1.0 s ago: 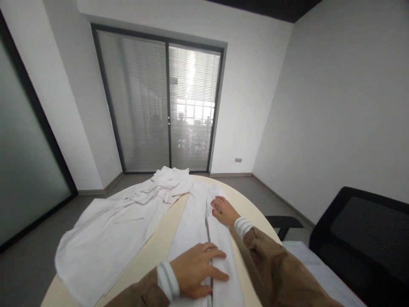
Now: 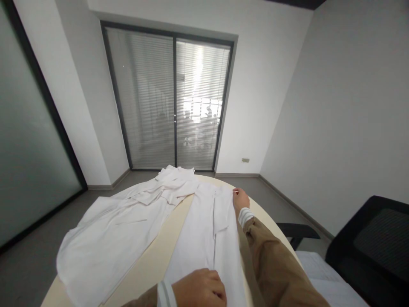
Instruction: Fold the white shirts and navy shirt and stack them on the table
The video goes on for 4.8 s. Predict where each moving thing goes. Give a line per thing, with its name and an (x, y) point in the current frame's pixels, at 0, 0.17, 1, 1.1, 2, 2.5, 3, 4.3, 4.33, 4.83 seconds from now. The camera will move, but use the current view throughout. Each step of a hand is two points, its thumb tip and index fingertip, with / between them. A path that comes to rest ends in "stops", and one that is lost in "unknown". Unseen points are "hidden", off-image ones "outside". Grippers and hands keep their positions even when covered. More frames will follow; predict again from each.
white shirt: (210, 239) (210, 238) (207, 252) (209, 255) (214, 252) (214, 240) (206, 228) (216, 238) (216, 238) (212, 238)
left hand: outside outside outside outside (209, 284)/(215, 259) (212, 274)/(218, 245) (215, 290)/(219, 254) outside outside outside/(228, 299)
right hand: (235, 194)/(233, 193) (233, 196)/(230, 192) (204, 230)/(206, 216) (205, 230)/(206, 216) (207, 231)/(207, 217) (214, 199)/(213, 196) (199, 189)/(201, 189) (230, 199)/(225, 194) (230, 200)/(225, 195) (226, 201)/(229, 195)

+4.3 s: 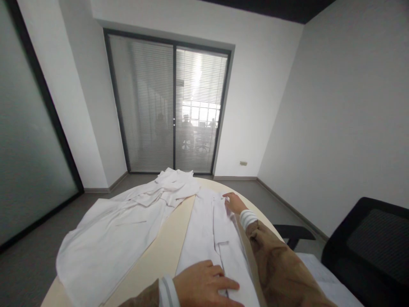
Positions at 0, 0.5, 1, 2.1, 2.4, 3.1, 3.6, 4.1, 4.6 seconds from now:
white shirt: (214, 239) (210, 239) (208, 235) (207, 258) (205, 273) (206, 260) (208, 261) (209, 263) (207, 267)
left hand: outside (225, 306)/(226, 296) (218, 287)/(222, 256) (182, 214)/(192, 223) (187, 227)/(191, 237) (197, 228)/(186, 209) (196, 239)/(192, 225) (195, 239)/(192, 242) (193, 223)/(189, 224)
right hand: (227, 202)/(223, 197) (223, 202)/(227, 197) (211, 199)/(213, 199) (212, 223)/(210, 222) outside/(221, 297) (220, 220)/(221, 211) (223, 224)/(219, 216) (226, 220)/(224, 212) (225, 227)/(222, 212)

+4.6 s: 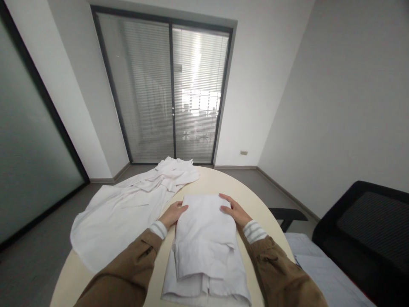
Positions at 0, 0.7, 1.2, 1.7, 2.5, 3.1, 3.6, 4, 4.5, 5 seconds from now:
white shirt: (204, 240) (205, 241) (204, 240) (201, 236) (201, 221) (201, 217) stops
right hand: (221, 208)/(219, 195) (221, 212)/(219, 193) (221, 203)/(220, 195) (219, 210)/(217, 200) (219, 203)/(218, 196) (216, 218)/(214, 203) (220, 209)/(217, 205) (218, 216)/(216, 200) (219, 221)/(217, 200) (223, 225)/(219, 217)

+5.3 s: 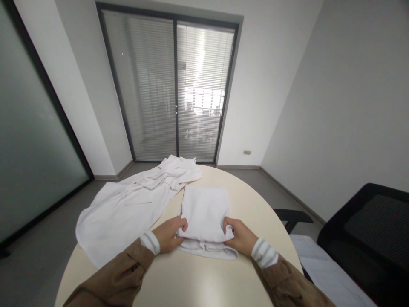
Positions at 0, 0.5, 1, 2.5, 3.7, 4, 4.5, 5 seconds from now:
white shirt: (205, 219) (206, 220) (206, 221) (204, 234) (204, 228) stops
left hand: (180, 239)/(183, 233) (182, 243)/(186, 233) (180, 245)/(184, 246) (204, 218)/(207, 208) (205, 241)/(202, 213) (205, 244)/(207, 216) (194, 224)/(197, 211) (186, 214)/(188, 203)
right hand: (228, 242)/(227, 235) (230, 253)/(221, 239) (225, 253)/(232, 254) (197, 217)/(198, 200) (202, 221)/(200, 205) (204, 215)/(201, 203) (210, 209)/(213, 197) (219, 203)/(223, 195)

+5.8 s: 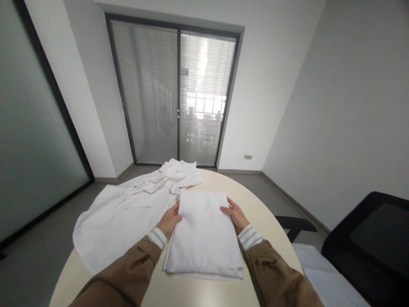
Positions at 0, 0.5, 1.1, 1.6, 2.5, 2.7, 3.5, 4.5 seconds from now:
white shirt: (203, 232) (199, 229) (204, 223) (204, 228) (202, 227) (202, 228) (206, 228) (203, 226)
left hand: (183, 219)/(187, 201) (182, 209)/(182, 197) (183, 215)/(186, 205) (182, 210)/(183, 207) (178, 208)/(179, 206) (177, 205)/(179, 204) (200, 239)/(201, 219) (197, 222)/(198, 210)
right hand: (221, 207)/(222, 195) (217, 221)/(213, 204) (222, 218)/(218, 209) (221, 214)/(220, 207) (221, 209)/(220, 209) (222, 207)/(221, 211) (221, 204)/(220, 204) (206, 215)/(209, 206)

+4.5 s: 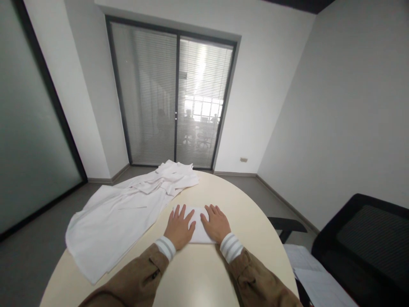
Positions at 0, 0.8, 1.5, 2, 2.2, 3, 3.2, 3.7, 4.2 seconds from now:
white shirt: (199, 225) (197, 224) (219, 209) (234, 198) (235, 198) stops
white shirt: (127, 210) (127, 210) (127, 210) (127, 210) (127, 210) (127, 210) (127, 210) (127, 202) (155, 203)
left hand: (193, 222)/(194, 210) (192, 223)/(195, 209) (188, 221)/(191, 212) (190, 228)/(193, 218) (190, 227)/(193, 218) (160, 202)/(159, 194) (157, 193)/(156, 182) (161, 183)/(165, 181) (185, 197)/(187, 192)
right hand: (202, 215)/(205, 207) (199, 218)/(199, 208) (208, 216)/(215, 204) (223, 198)/(231, 192) (225, 197)/(232, 191) (214, 206)/(211, 202) (213, 207)/(209, 203) (213, 207)/(209, 203) (207, 209)/(205, 205)

